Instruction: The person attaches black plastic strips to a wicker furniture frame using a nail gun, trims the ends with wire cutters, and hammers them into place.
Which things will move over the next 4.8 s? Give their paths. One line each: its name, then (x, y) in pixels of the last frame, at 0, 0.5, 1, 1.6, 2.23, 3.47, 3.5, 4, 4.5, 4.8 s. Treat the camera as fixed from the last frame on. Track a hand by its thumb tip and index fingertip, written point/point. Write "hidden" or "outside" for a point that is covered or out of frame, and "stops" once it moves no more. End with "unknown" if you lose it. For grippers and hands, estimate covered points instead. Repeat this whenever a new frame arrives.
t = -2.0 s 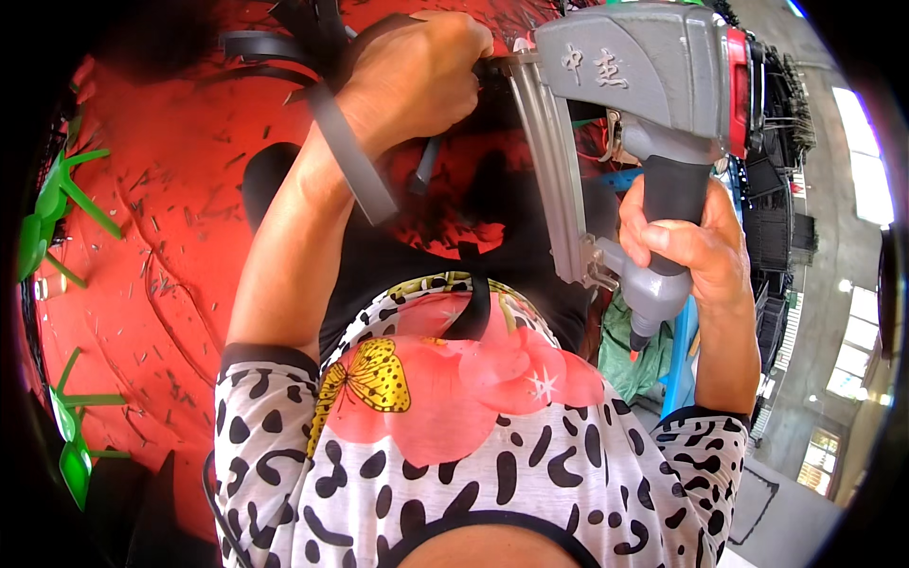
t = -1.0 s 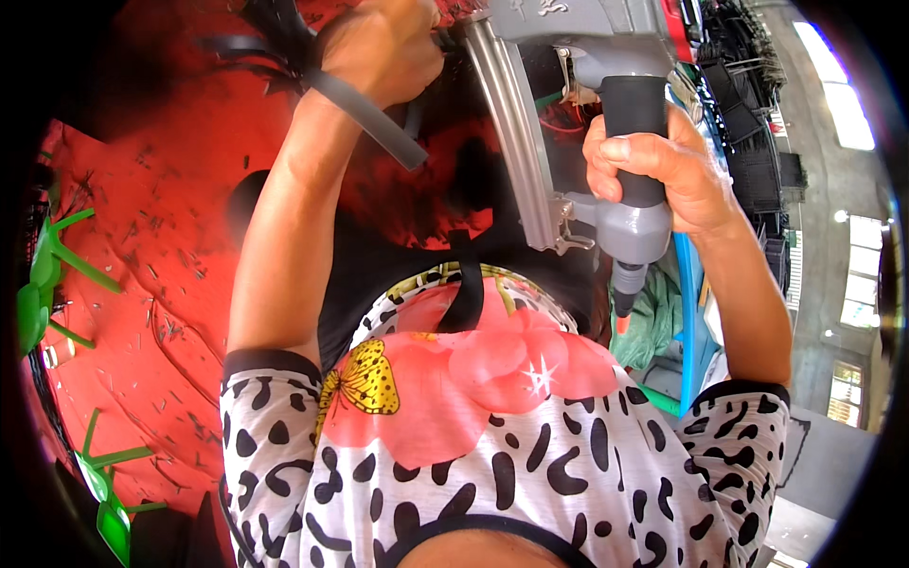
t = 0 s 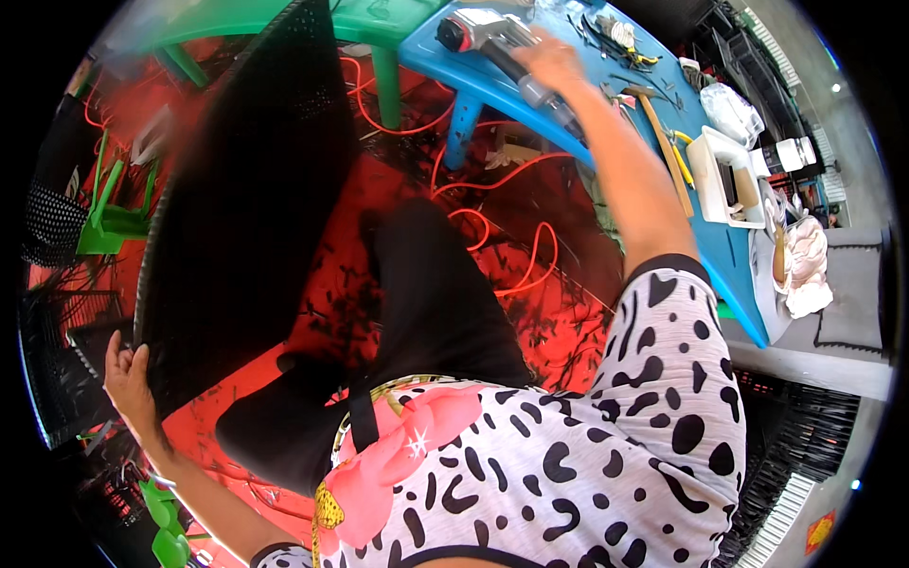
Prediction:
yellow-handled wire cutters: (682, 153) (684, 156) (216, 215) (140, 452) (131, 404) hidden hidden (500, 345) (500, 345) hidden
black wicker furniture frame: (249, 206) (240, 217) (203, 296) (190, 242) (199, 328) (195, 332) (194, 334) (208, 343) (222, 326) (227, 320)
black plastic strip: hidden hidden hidden hidden (161, 331) (168, 356) (167, 359) (162, 301) (185, 330) (186, 336)
left hand: (136, 343)/(116, 327) (133, 369)/(120, 348) (154, 361)/(123, 332) (160, 316)/(140, 293) (156, 344)/(128, 318) (115, 361)/(110, 329) (115, 364)/(111, 331) (135, 336)/(127, 328) (195, 329)/(185, 333) (201, 330)/(190, 333)
right hand: (518, 50)/(530, 32) (681, 148)/(683, 146) (351, 130)/(336, 87) (199, 332)/(125, 316) (215, 244)/(164, 239) (411, 112)/(404, 82) (331, 151)/(314, 121) (171, 321)/(161, 305) (165, 332)/(190, 342) (150, 355)/(172, 345)

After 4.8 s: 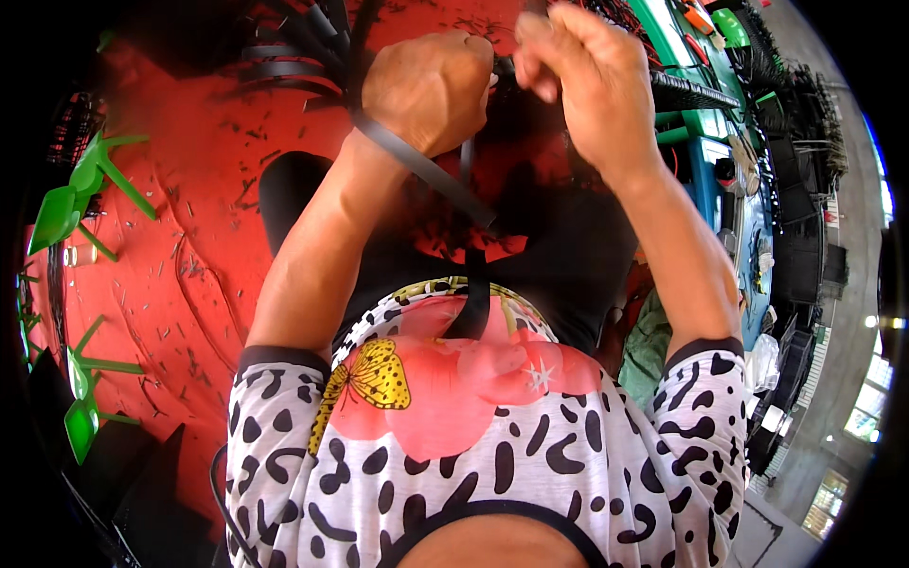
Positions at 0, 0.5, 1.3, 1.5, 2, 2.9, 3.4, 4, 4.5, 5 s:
black wicker furniture frame: (518, 106) (521, 93) (520, 94) (521, 88) (519, 94) (530, 111) (531, 120) (517, 108) (517, 107) (506, 109)
black plastic strip: (506, 64) (468, 33) (467, 40) (466, 50) (471, 45) (476, 53) hidden hidden hidden hidden
left hand: (476, 75)/(466, 62) (469, 78)/(487, 48) (446, 75)/(481, 49) (460, 80)/(496, 56) (461, 80)/(488, 53) (472, 100)/(472, 65) (479, 99)/(482, 80) (459, 95)/(458, 75) (462, 81)/(459, 65) (467, 72)/(459, 57)
right hand: (521, 24)/(526, 53) (433, 6)/(459, 17) (468, 38)/(450, 33) (465, 56)/(442, 53) (488, 40)/(462, 27) (482, 77)/(474, 69) (475, 75)/(481, 85) (547, 80)/(562, 58) (544, 71)/(555, 54) (542, 62)/(559, 44)

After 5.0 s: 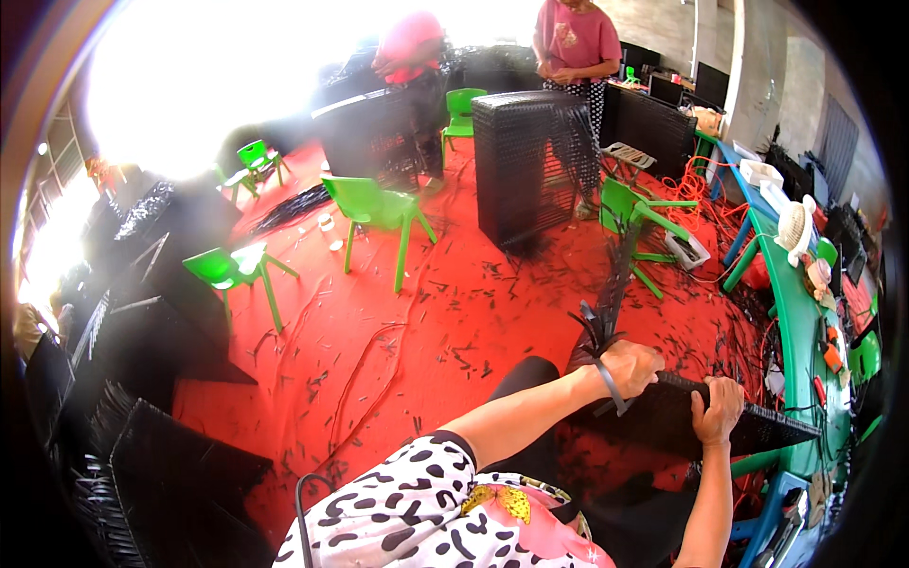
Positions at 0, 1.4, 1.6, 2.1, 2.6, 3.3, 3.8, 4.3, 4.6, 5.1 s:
black wicker furniture frame: (660, 412) (668, 412) (672, 417) (675, 407) (666, 386) (626, 347) (624, 346) stops
left hand: (653, 379)/(654, 368) (664, 383)/(660, 377) (660, 388)/(658, 382) (656, 383)/(654, 380) (670, 378)/(669, 374) (675, 372)/(674, 368) (676, 369)/(673, 365) (679, 367)/(675, 365) (675, 372)/(674, 367) (669, 373)/(665, 366)

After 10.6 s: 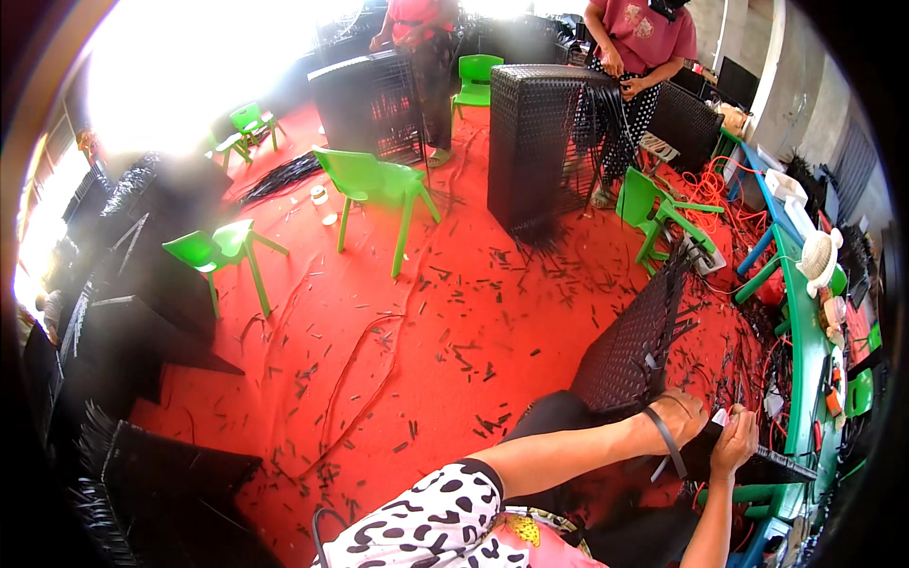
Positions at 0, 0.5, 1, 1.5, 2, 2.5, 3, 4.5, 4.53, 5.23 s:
black wicker furniture frame: (643, 376) (642, 377) (642, 379) (641, 379) (643, 378) (643, 380) (643, 386) (688, 443) stops
right hand: (738, 413)/(738, 403) (739, 413)/(738, 404) (738, 414)/(738, 405) (739, 414)/(739, 405) (738, 415)/(739, 405) (738, 412)/(738, 404) (736, 410)/(739, 402) (757, 411)/(758, 403) stops

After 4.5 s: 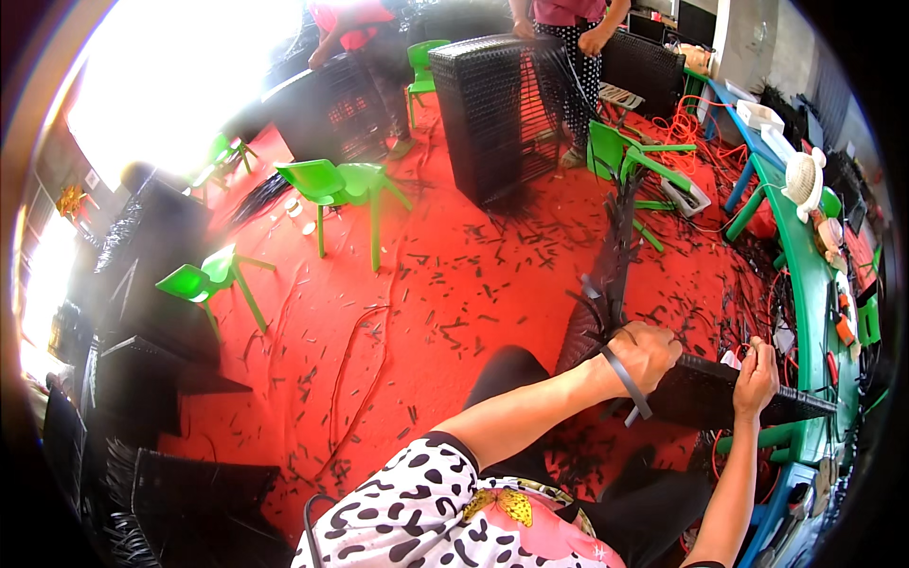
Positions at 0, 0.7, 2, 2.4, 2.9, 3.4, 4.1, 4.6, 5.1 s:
black wicker furniture frame: (679, 390) (682, 391) (683, 393) (687, 382) (691, 376) (706, 401) (703, 394) (686, 395) (690, 395)
left hand: (665, 359)/(663, 354) (664, 361)/(661, 355) (665, 360)/(661, 353) (672, 340)/(668, 332) (674, 335)/(673, 323) (650, 346)/(662, 334) (643, 354)/(653, 340) (658, 371)/(669, 355) (653, 372)/(662, 356)
right hand: (753, 346)/(753, 337) (753, 349)/(752, 339) (753, 347)/(753, 339) (754, 322)/(755, 311) (753, 318)/(765, 303) (782, 497)/(795, 491) (773, 518)/(782, 524) (775, 527)/(794, 523) (774, 524)/(784, 528)

